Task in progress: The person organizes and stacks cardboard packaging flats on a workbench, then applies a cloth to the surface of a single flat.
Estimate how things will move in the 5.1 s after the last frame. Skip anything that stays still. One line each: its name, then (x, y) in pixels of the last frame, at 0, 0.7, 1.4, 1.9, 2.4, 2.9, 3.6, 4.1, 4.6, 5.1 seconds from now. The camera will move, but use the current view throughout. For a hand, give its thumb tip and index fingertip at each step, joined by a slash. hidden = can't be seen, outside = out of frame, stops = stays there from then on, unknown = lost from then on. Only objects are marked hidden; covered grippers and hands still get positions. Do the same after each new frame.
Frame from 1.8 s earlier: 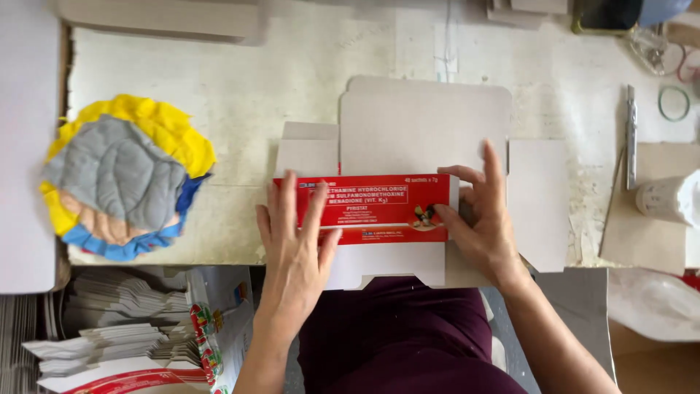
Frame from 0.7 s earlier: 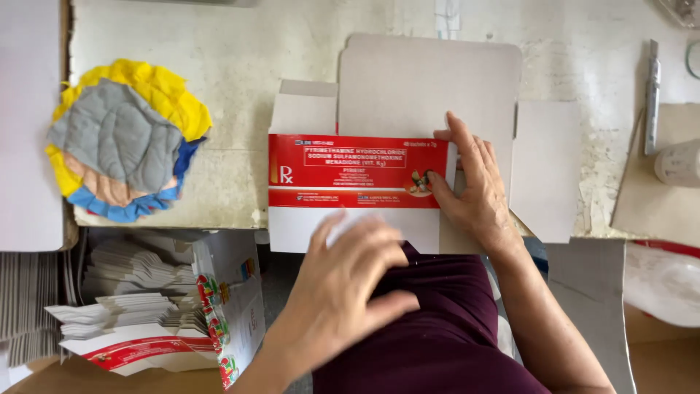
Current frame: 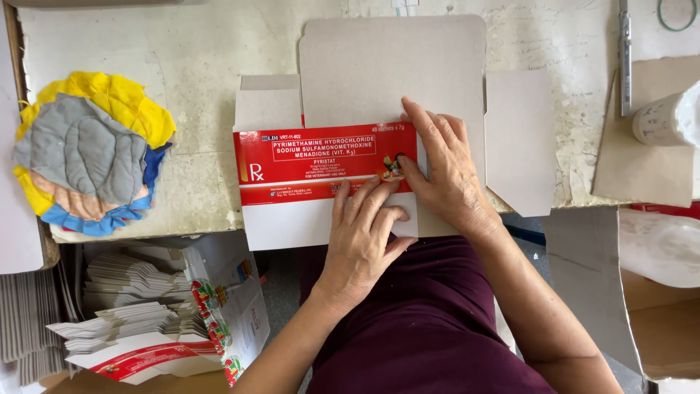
red and white printed carton flat: (372, 140) (373, 147) (376, 143) (387, 137) (382, 135) (379, 138) (377, 140) (376, 143) (378, 142) (386, 142)
left hand: (416, 244)/(402, 217) (328, 178)/(271, 136) (404, 235)/(356, 146) (393, 173)/(382, 129) (396, 168)/(385, 121) (388, 167)/(378, 119) (388, 168)/(377, 121) (387, 168)/(376, 120) (387, 169)/(377, 123) (388, 169)/(379, 125)
right hand: (403, 159)/(408, 99) (412, 164)/(417, 102) (405, 167)/(410, 108) (537, 167)/(546, 127) (682, 173)/(676, 130) (460, 158)/(426, 137) (470, 154)/(425, 152) (476, 186)/(424, 182) (511, 208)/(486, 191) (549, 222)/(638, 175)

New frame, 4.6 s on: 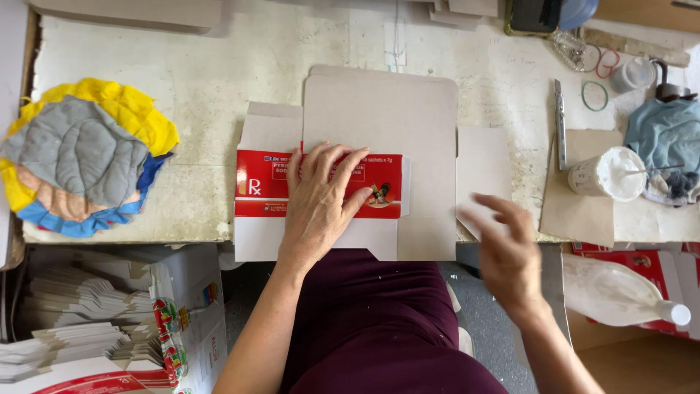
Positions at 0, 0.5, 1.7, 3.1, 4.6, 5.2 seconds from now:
left hand: (373, 195)/(366, 153) (373, 195)/(368, 155) (372, 192)/(367, 154) (370, 193)/(365, 156) (371, 194)/(365, 155) (409, 223)/(368, 153)
right hand: (481, 234)/(460, 217) (513, 245)/(580, 205) (506, 247)/(513, 227) (417, 252)/(416, 214) (407, 166)/(410, 125) (381, 205)/(417, 120)

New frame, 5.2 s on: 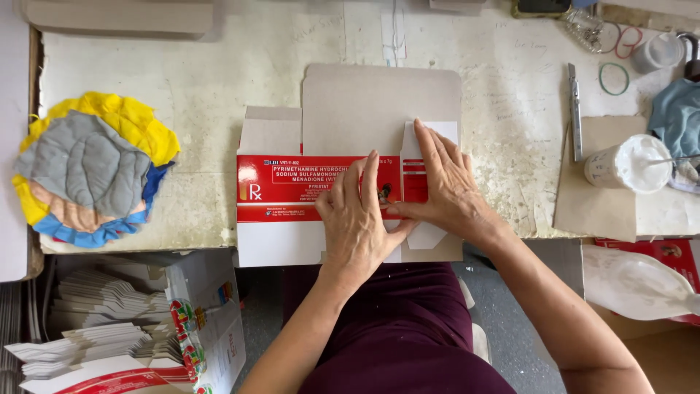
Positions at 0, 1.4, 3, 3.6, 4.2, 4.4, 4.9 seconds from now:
red and white printed carton flat: (361, 170) (272, 224) (259, 240) stops
left hand: (418, 229)/(372, 159) (401, 217)/(398, 183) (223, 388)/(231, 365) (148, 382)/(155, 358) outside outside (60, 315)/(67, 282)
right hand: (389, 211)/(423, 122) (429, 219)/(429, 152) (389, 174)/(393, 119) (387, 176)/(389, 122) (390, 181)/(391, 129) (390, 180)/(393, 127) (389, 179)/(393, 122)

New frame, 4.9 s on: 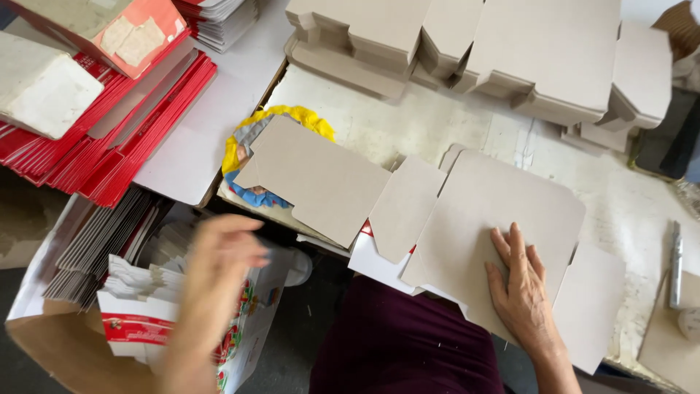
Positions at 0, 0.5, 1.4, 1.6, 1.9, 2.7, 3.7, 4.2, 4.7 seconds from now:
red and white printed carton flat: (443, 224) (442, 230) (470, 233) (474, 231) (477, 234) (471, 239) stops
left hand: (243, 245)/(253, 225) (345, 241)/(335, 212) (429, 240)/(410, 189) (431, 240)/(411, 189) (434, 237)/(417, 190) (467, 263)/(467, 223) (466, 258)/(465, 216) stops
right hand: (490, 264)/(517, 220) (482, 269)/(516, 221) (481, 263)/(514, 214) (482, 262)/(515, 214) (484, 265)/(519, 218) outside (526, 304)/(501, 282) (519, 298)/(498, 282) (541, 275)/(506, 252)

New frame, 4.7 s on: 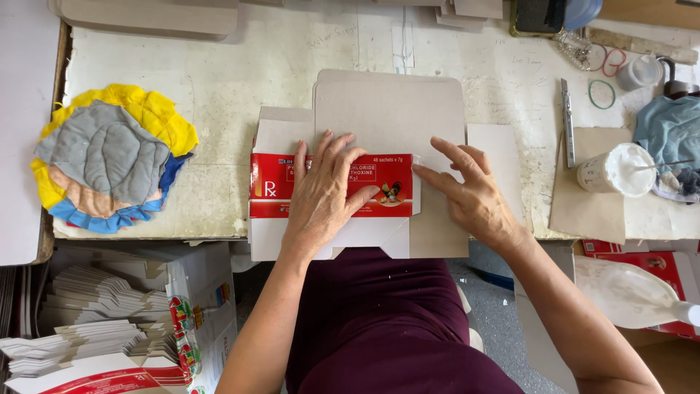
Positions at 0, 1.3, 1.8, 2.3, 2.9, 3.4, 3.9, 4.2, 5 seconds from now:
right hand: (457, 180)/(416, 172) (530, 244)/(569, 208) (443, 252)/(501, 193) (464, 200)/(428, 185) (534, 235)/(565, 208) (478, 249)/(575, 211) (440, 255)/(475, 204) (437, 252)/(464, 202) (426, 252)/(432, 211)

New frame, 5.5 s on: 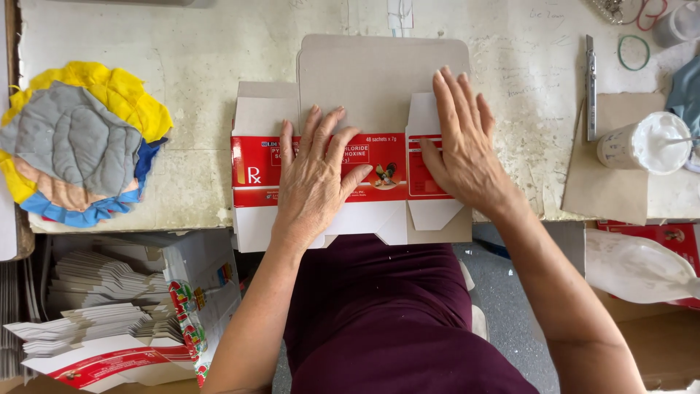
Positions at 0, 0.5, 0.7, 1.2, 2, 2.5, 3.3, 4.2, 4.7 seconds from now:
round yellow, grey and blue cloth pad: (82, 144) (82, 144) (82, 144) (82, 144) (82, 144) (82, 144) (82, 144) (134, 72) (578, 41)
left hand: (372, 171)/(356, 133) (372, 167)/(356, 128) (374, 169)/(350, 119) (380, 200)/(392, 174) (409, 229)/(422, 207) (417, 225)/(422, 199) (411, 229)/(423, 204) (397, 235)/(413, 210) (412, 224)/(422, 199)
right hand: (426, 138)/(442, 77) (405, 142)/(415, 85) (405, 145)/(417, 92) (406, 141)/(415, 92) (396, 136)/(445, 57) (115, 205)/(2, 138) (400, 139)/(450, 62) (123, 112)/(18, 56) (485, 12)/outside

